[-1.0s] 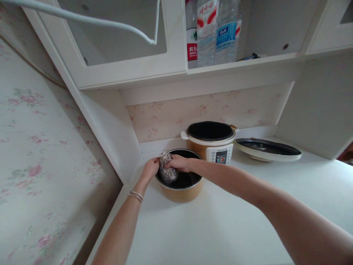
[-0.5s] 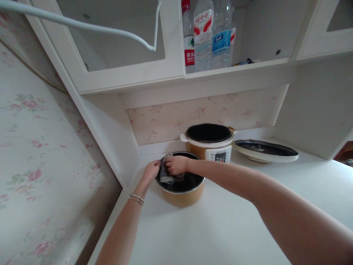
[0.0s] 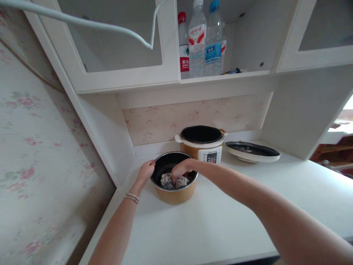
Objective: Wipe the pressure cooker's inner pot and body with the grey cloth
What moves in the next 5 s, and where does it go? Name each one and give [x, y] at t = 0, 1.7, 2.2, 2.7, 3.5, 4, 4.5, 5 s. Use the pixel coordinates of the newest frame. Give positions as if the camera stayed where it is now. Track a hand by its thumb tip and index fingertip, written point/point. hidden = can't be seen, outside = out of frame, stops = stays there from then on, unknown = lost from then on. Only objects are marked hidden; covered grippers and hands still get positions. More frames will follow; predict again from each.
gold inner pot with black lining: [174, 179] [167, 172] [169, 171] [167, 172] [170, 169] stops
left hand: [154, 162]/[158, 165] [147, 175]/[145, 170] [156, 176]/[149, 172] [165, 180]/[162, 170] [170, 180]/[171, 173] [156, 177]/[157, 174] [153, 172]/[154, 166] [163, 180]/[164, 175]

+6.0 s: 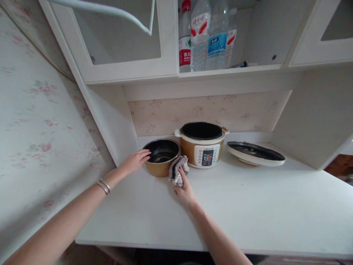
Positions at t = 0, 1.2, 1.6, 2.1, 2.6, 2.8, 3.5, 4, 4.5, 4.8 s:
grey patterned cloth: [178, 170] [180, 169] [179, 169] [180, 170] [178, 169] [176, 171] [180, 184] [210, 189] [213, 179] [223, 156]
left hand: [150, 157]/[152, 154] [153, 165]/[153, 163] [144, 156]/[147, 153] [149, 164]/[151, 165] [149, 164]/[151, 162] [153, 164]/[154, 164] [155, 166]/[156, 162] [155, 162]/[155, 161] [203, 194]/[211, 175] [209, 161]/[221, 148]
right hand: [176, 185]/[178, 168] [175, 183]/[180, 167] [175, 183]/[180, 167] [174, 182]/[179, 167] [174, 183]/[179, 167] [172, 186]/[174, 169] [190, 181]/[185, 175] [220, 186]/[218, 181] [216, 170]/[209, 170] [230, 156]/[225, 152]

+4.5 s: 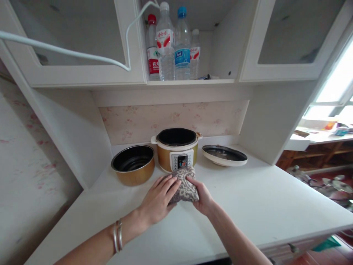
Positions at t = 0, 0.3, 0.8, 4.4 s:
grey patterned cloth: [184, 186] [192, 162] [178, 115] [172, 140]
left hand: [173, 204]/[181, 183] [179, 168]/[190, 155] [176, 116]/[175, 109] [170, 140]/[171, 141]
right hand: [187, 177]/[181, 177] [199, 162]/[195, 158] [211, 166]/[207, 165] [202, 179]/[198, 179]

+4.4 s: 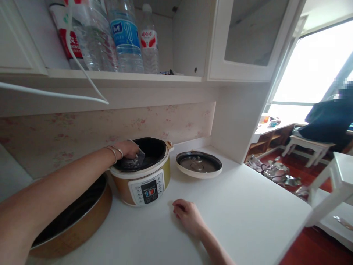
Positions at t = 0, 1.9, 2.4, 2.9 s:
grey patterned cloth: [134, 159] hidden hidden [154, 148]

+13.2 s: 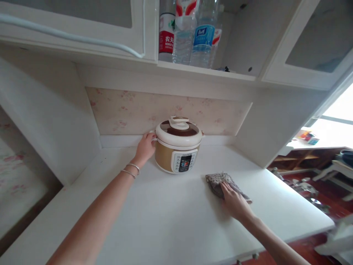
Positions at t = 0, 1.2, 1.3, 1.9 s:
grey patterned cloth: [225, 187] hidden hidden [175, 136]
left hand: [153, 142]/[157, 136] [152, 142]/[156, 136] [151, 141]/[155, 136] [169, 143]/[183, 132]

